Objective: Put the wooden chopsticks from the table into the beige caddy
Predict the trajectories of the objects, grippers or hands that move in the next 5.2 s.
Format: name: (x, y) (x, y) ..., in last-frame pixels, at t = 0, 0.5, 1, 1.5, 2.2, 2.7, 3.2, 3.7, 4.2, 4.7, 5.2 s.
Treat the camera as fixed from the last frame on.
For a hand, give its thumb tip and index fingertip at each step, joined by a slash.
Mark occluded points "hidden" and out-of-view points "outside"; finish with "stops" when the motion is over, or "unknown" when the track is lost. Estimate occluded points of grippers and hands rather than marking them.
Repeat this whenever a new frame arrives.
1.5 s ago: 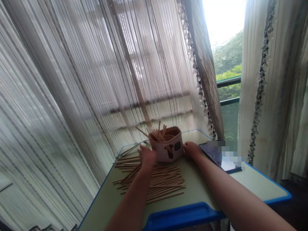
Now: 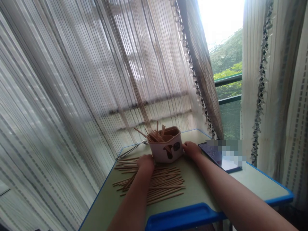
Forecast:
wooden chopstick: hidden hidden (137, 168) (136, 170) (141, 156) (143, 149) (143, 148) (144, 146) (141, 146) (141, 145) (147, 147)
wooden chopstick: (144, 135) (144, 135) (144, 135) (144, 135) (144, 135) (144, 135) (144, 135) (145, 134) (146, 134) (148, 134) (151, 133)
left hand: (148, 159)/(150, 159) (151, 161)/(152, 160) (148, 158)/(149, 157) (145, 156)/(147, 157) (145, 150)/(147, 149) (144, 145)/(145, 143) (145, 144)/(145, 141) (146, 144)/(147, 142) (142, 142)/(143, 139) (142, 141)/(142, 139) (148, 141)/(147, 139)

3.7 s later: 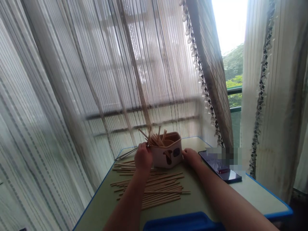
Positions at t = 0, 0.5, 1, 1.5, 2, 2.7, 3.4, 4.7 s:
wooden chopstick: (145, 149) (143, 149) (142, 147) (148, 150) (157, 156) (141, 144) stops
wooden chopstick: (147, 137) (149, 137) (151, 137) (154, 136) (158, 135) (155, 135) stops
left hand: (147, 147)/(148, 145) (144, 144)/(145, 142) (144, 144)/(144, 141) (150, 144)/(150, 143) (160, 148)/(159, 150) (141, 143)/(142, 143) (144, 142)/(144, 143) (143, 144)/(144, 145)

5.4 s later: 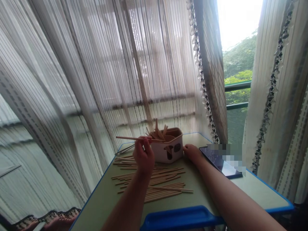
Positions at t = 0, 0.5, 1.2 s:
wooden chopstick: (142, 139) (155, 137) (185, 163)
left hand: (146, 140)/(147, 140) (157, 139)/(157, 138) (171, 152)/(172, 152)

